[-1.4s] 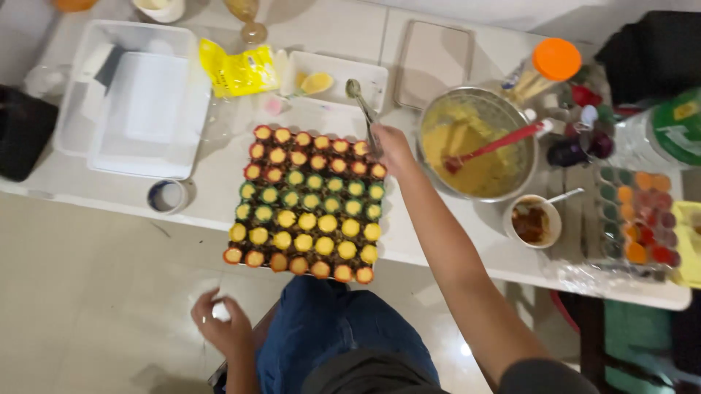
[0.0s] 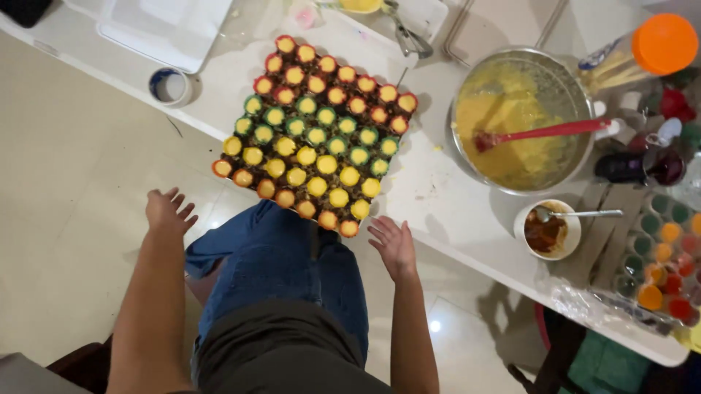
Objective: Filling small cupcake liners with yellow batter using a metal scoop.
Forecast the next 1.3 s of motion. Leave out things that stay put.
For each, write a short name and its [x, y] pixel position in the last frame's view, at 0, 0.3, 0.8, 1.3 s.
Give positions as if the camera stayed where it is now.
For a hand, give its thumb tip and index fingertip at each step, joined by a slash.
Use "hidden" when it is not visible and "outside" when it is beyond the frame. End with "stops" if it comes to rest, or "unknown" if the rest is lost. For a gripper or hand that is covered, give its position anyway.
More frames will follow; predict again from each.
tray of filled cupcake liners: [315, 136] [315, 136] [310, 147] [304, 147]
left hand: [158, 193]/[176, 188] [183, 170]/[208, 174] [191, 129]/[226, 153] [206, 124]/[242, 139]
right hand: [406, 221]/[379, 218] [406, 213]/[374, 213] [399, 212]/[375, 206] [400, 201]/[366, 193]

